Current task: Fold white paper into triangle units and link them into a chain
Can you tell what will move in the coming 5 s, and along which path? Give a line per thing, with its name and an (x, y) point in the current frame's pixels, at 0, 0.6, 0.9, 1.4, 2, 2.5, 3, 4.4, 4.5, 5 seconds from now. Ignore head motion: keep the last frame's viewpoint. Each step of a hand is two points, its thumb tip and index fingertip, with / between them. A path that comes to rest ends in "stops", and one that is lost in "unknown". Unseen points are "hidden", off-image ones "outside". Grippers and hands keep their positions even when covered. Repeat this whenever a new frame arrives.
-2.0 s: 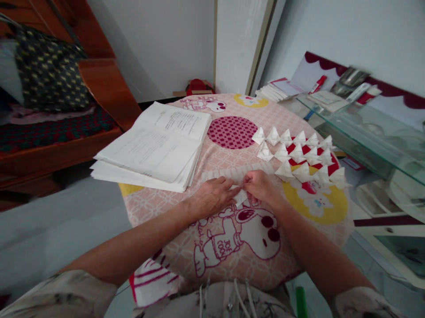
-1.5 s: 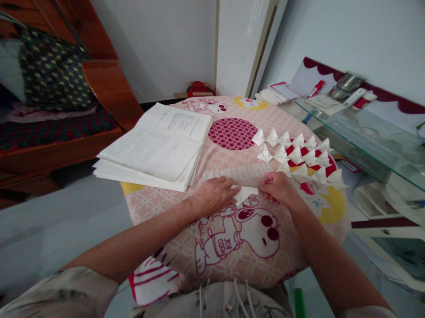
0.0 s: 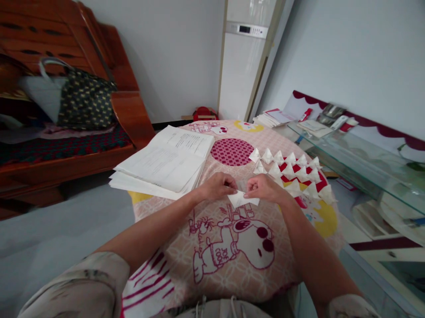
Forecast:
folded white paper piece: (242, 200) (234, 181) (232, 180) (232, 184) (237, 172) (233, 167) (233, 167) (237, 172) (237, 173) (237, 180)
left hand: (236, 191)/(235, 192) (232, 175)/(233, 176) (227, 174)/(227, 175) (227, 175)/(228, 177) (233, 171)/(228, 173) (233, 171)/(225, 176) (232, 170)/(224, 175) (232, 178)/(230, 184) (232, 179)/(232, 184) (238, 171)/(241, 173)
right hand: (245, 196)/(251, 196) (238, 178)/(237, 181) (244, 179)/(242, 181) (238, 179)/(238, 183) (244, 171)/(244, 174) (242, 173)/(238, 166) (243, 174)/(239, 166) (242, 174)/(240, 178) stops

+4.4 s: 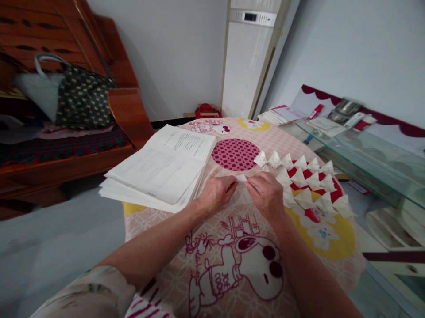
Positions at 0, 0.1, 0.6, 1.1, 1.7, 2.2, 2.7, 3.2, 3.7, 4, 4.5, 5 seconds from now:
folded white paper piece: (241, 178) (241, 180) (241, 190) (240, 194) (241, 196) (242, 200) (243, 202) (241, 199) (239, 203) (243, 197) (237, 180) (238, 192)
left hand: (235, 185)/(233, 192) (235, 186)/(235, 192) (242, 180)/(245, 180) (249, 194)/(244, 185) (245, 190)/(239, 188) (244, 193)/(238, 195) (244, 184)/(245, 184) (247, 185)/(240, 192) (247, 184)/(239, 193) (246, 185)/(236, 194) (233, 174)/(227, 182) (238, 180)/(230, 186)
right hand: (247, 182)/(245, 186) (245, 183)/(244, 187) (247, 186)/(247, 189) (247, 186)/(245, 190) (244, 184)/(245, 192) (244, 189)/(251, 197) (245, 191)/(252, 197) (246, 185)/(247, 195) (243, 187)/(247, 199) (253, 178)/(257, 190) (255, 177)/(255, 184) (255, 186)/(248, 174)

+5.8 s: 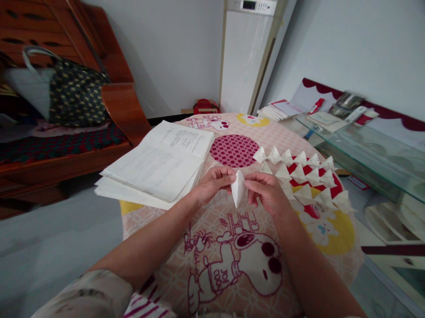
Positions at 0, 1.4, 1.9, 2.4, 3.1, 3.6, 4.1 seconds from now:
folded white paper piece: (238, 188) (242, 192) (242, 195) (240, 193) (236, 192) (239, 175) (230, 178)
left hand: (239, 178)/(237, 182) (242, 186)/(237, 187) (242, 187)/(238, 189) (240, 179)/(243, 183) (245, 182)/(237, 186) (231, 167)/(233, 171) (233, 173)/(232, 172)
right hand: (245, 183)/(242, 183) (243, 181)/(249, 191) (244, 185)/(254, 194) (241, 188)/(252, 193) (241, 189)/(242, 194) (244, 186)/(242, 191) (235, 193)/(230, 194)

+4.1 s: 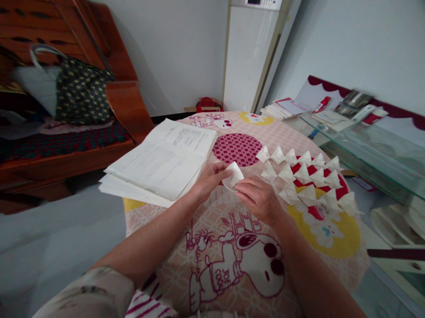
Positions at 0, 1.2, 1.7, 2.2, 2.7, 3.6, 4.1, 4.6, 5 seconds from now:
folded white paper piece: (232, 177) (239, 192) (240, 192) (240, 192) (239, 182) (240, 183) (239, 189) (248, 186) (249, 187)
left hand: (236, 172)/(235, 171) (244, 179)/(241, 186) (246, 180)/(242, 185) (245, 180)/(240, 186) (238, 170)/(230, 177) (237, 171)/(232, 177) (242, 175)/(236, 181) (236, 169)/(237, 172) (243, 185)/(234, 186)
right hand: (238, 192)/(233, 193) (245, 186)/(252, 196) (244, 185)/(254, 196) (243, 185)/(252, 196) (255, 175)/(253, 173) (245, 181)/(247, 190) (243, 183)/(244, 188) (254, 181)/(255, 183) (254, 181)/(255, 183)

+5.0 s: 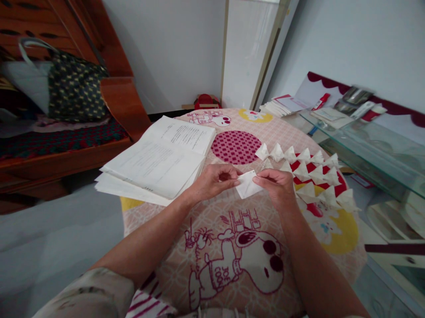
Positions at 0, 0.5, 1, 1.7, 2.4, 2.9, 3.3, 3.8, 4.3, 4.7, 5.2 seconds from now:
folded white paper piece: (248, 185) (245, 182) (245, 182) (242, 181) (244, 177) (248, 177) (248, 178) (246, 187) (241, 178) (235, 179) (236, 182)
left hand: (242, 183)/(233, 184) (244, 179)/(237, 183) (245, 175)/(237, 183) (252, 184)/(248, 188) (247, 189)/(244, 191) (241, 188)/(238, 190) (245, 179)/(241, 185) (243, 180)/(236, 187) (245, 182)/(243, 180) (238, 175)/(233, 177) (230, 175)/(233, 173)
right hand: (253, 179)/(254, 181) (251, 178)/(253, 180) (252, 176)/(253, 180) (249, 176)/(251, 182) (251, 174)/(254, 181) (255, 173)/(258, 179) (254, 174)/(258, 179) (250, 180)/(254, 184) (248, 178)/(251, 181) (243, 186)/(245, 190) (238, 190)/(242, 195)

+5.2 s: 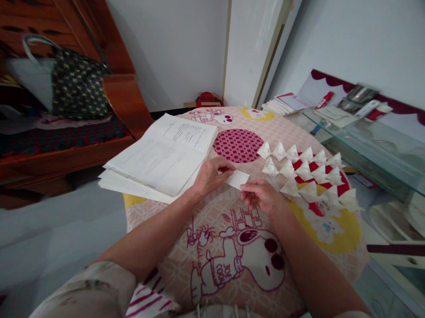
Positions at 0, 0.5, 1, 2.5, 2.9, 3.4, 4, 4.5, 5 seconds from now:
folded white paper piece: (238, 180) (243, 192) (240, 195) (240, 196) (239, 194) stops
left hand: (232, 173)/(235, 171) (236, 201)/(242, 207) (236, 205)/(240, 203) (235, 192)/(230, 196) (233, 189)/(227, 193) (230, 190)/(225, 195) (229, 190)/(223, 194) (227, 192)/(225, 196) (226, 188)/(222, 194)
right hand: (239, 188)/(243, 193) (240, 203)/(242, 210) (251, 203)/(241, 203) (244, 190)/(247, 195) (243, 187)/(245, 192) (246, 190)/(245, 192) (244, 189)/(248, 196) (243, 188)/(246, 195) (244, 188)/(245, 194)

